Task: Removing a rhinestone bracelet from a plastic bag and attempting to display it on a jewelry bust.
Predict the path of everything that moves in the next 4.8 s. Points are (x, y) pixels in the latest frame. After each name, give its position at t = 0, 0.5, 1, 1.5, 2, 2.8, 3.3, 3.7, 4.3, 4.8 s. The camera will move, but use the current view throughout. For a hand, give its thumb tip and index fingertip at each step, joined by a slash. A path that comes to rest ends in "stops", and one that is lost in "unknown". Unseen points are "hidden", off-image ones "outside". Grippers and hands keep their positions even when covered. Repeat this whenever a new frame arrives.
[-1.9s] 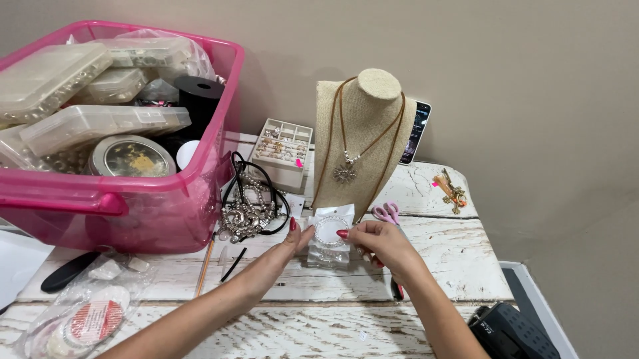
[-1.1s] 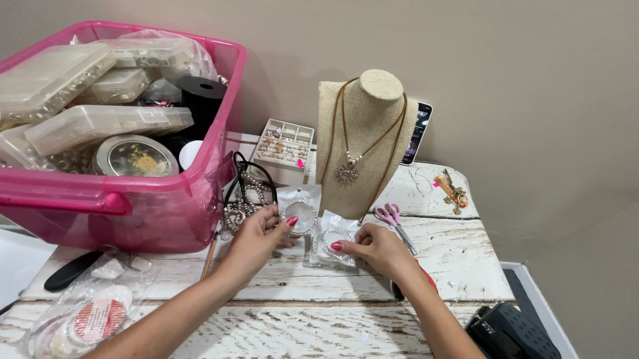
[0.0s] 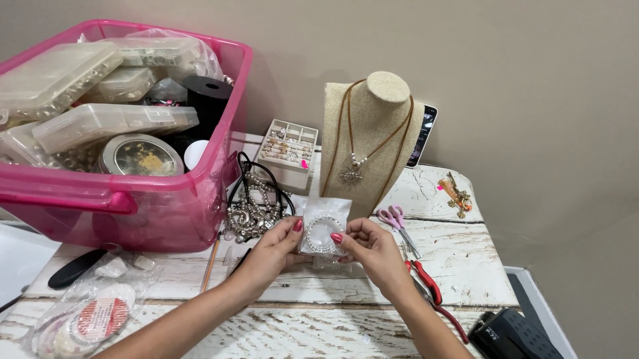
rhinestone coil bracelet: hidden hidden hidden hidden hidden hidden (324, 256) (342, 227) (331, 236) hidden
clear bracelet bag with white card: hidden hidden hidden (332, 261) (332, 261) (332, 261) (323, 252) (341, 219) (330, 231) (331, 244)
bagged bracelet with pink sticker: (334, 254) (334, 254) (333, 247) (349, 228) (341, 223) (321, 225) (301, 206) (289, 203) hidden hidden
bagged rhinestone bracelet: (324, 228) (316, 221) (305, 213) (305, 211) (311, 217) hidden hidden hidden hidden hidden
left hand: (304, 233)/(311, 220) (308, 239)/(307, 220) (300, 231)/(294, 214) (297, 228)/(291, 212) (310, 239)/(307, 213) (315, 243)/(314, 224) (299, 229)/(291, 213) (282, 237)/(276, 228) (318, 263)/(309, 222) (303, 272)/(318, 225)
right hand: (336, 238)/(340, 238) (345, 228)/(352, 238) (336, 255)/(352, 256) (358, 243)/(364, 225) (344, 232)/(353, 229) (337, 233)/(348, 230) (329, 266)/(344, 249) (347, 230)/(350, 223) (334, 240)/(338, 225) (341, 248)/(340, 229)

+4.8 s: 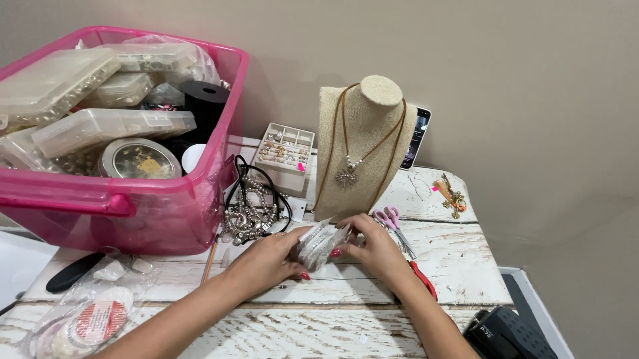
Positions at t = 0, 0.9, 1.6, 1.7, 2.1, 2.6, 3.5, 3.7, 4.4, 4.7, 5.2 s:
rhinestone coil bracelet: hidden hidden hidden hidden hidden hidden (346, 257) (332, 241) hidden hidden hidden
clear bracelet bag with white card: (329, 245) (337, 244) (336, 247) (340, 247) (337, 246) (334, 245) (342, 254) (329, 234) (320, 248) (311, 244) (312, 246)
bagged bracelet with pink sticker: hidden (326, 241) (329, 245) (332, 246) (332, 245) (330, 244) (339, 277) stops
bagged rhinestone bracelet: hidden (305, 238) (308, 244) (306, 243) (314, 243) (314, 243) (296, 250) hidden hidden hidden hidden
left hand: (302, 273)/(315, 226) (313, 268)/(302, 223) (310, 280)/(308, 222) (309, 277)/(309, 223) (312, 272)/(313, 228) (314, 270)/(314, 227) (304, 242)/(293, 216) (319, 251)/(314, 229) (295, 229)/(303, 204) (308, 241)/(313, 229) (319, 248)/(315, 225)
right hand: (338, 250)/(337, 231) (313, 280)/(319, 227) (320, 290)/(326, 228) (324, 289)/(326, 225) (324, 281)/(327, 233) (320, 280)/(325, 234) (344, 244)/(354, 237) (339, 236)/(338, 229) (339, 240)/(337, 226) (337, 245)/(333, 219) (345, 232)/(342, 233)

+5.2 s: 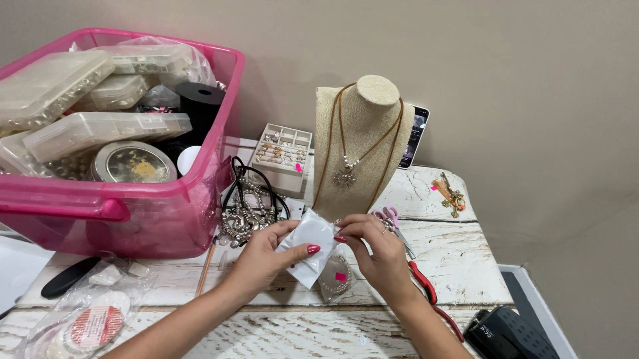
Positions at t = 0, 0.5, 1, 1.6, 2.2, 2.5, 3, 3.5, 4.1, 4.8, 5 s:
rhinestone coil bracelet: hidden hidden hidden hidden hidden hidden (342, 236) (375, 219) (348, 222) (369, 201) (367, 198)
clear bracelet bag with white card: (309, 248) (308, 248) (310, 252) (312, 250) (314, 246) (316, 245) (317, 249) (328, 264) (340, 278) stops
left hand: (317, 250)/(313, 226) (314, 252)/(310, 227) (319, 254)/(315, 234) (316, 255)/(310, 231) (310, 254)/(315, 229) (309, 256)/(316, 227) (310, 247)/(309, 237) (319, 290)/(333, 273) (315, 258)/(319, 247) (345, 199)/(344, 196) (347, 192)/(355, 183)
right hand: (342, 233)/(340, 234) (349, 226)/(346, 225) (336, 237)/(337, 233) (353, 221)/(347, 216) (341, 232)/(333, 222) (331, 246)/(328, 236) (348, 234)/(354, 236) (396, 212)/(390, 212) (367, 221)/(362, 223) (393, 209)/(387, 209) (385, 206)/(382, 205)

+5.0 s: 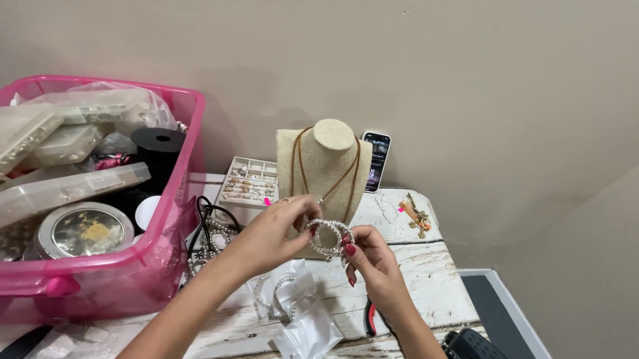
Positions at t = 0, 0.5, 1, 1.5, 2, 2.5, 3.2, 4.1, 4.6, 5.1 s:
rhinestone coil bracelet: (330, 238) (333, 171) (337, 151) (334, 143) (347, 142) (338, 134) (340, 140) (324, 135) (322, 137) (337, 130)
left hand: (311, 234)/(317, 225) (314, 145)/(310, 167) (322, 145)/(319, 147) (314, 131)/(316, 134) (323, 121)/(326, 120) (311, 119)/(316, 124) (320, 124)/(327, 133) (300, 115)/(301, 138) (296, 112)/(298, 135) (324, 136)/(327, 132)
right hand: (348, 246)/(346, 243) (352, 183)/(350, 178) (346, 153)/(351, 143) (358, 133)/(356, 131) (373, 128)/(360, 133) (356, 149)/(359, 128) (353, 147)/(362, 128) (354, 131)/(350, 126) (357, 138)/(343, 124) (357, 144)/(337, 133)

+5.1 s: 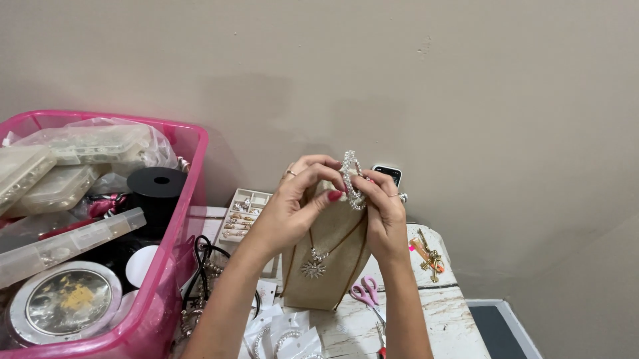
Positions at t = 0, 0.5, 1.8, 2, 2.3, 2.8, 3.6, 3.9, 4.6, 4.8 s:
rhinestone coil bracelet: (352, 181) (342, 181) (347, 188) (349, 187) (349, 185) (348, 186) (347, 187) (343, 189) stops
left hand: (339, 192)/(342, 186) (344, 216)/(328, 171) (332, 211)/(335, 166) (334, 212)/(337, 167) (333, 208)/(337, 164) (327, 205)/(339, 163) (354, 214)/(333, 168) (352, 216)/(333, 171) stops
right hand: (373, 192)/(351, 181) (369, 192)/(343, 178) (368, 195)/(363, 192) (380, 191)/(374, 190) (383, 185)/(375, 188) (378, 183)/(371, 187) (375, 176)/(370, 178) (366, 186)/(362, 187) (362, 210)/(356, 207) (348, 210)/(350, 205)

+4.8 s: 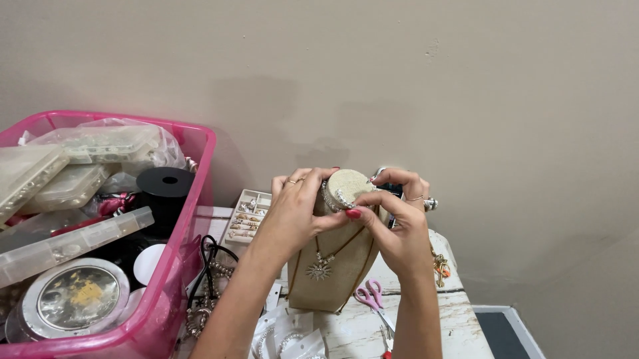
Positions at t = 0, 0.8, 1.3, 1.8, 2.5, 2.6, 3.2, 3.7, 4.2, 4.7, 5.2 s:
left hand: (353, 218)/(336, 174) (343, 221)/(332, 174) (341, 225)/(333, 174) (338, 214)/(333, 172) (333, 202)/(335, 164) (332, 199)/(335, 166) (336, 205)/(335, 168) (314, 180)/(325, 165) (333, 211)/(333, 172) (330, 216)/(327, 174) (326, 211)/(331, 180)
right hand: (353, 211)/(355, 206) (347, 221)/(346, 215) (345, 216)/(365, 200) (376, 194)/(365, 170) (353, 215)/(361, 168) (349, 216)/(361, 169) (337, 220)/(359, 173) (369, 217)/(381, 174) (348, 226)/(367, 170) (336, 208)/(338, 193) (347, 218)/(361, 176)

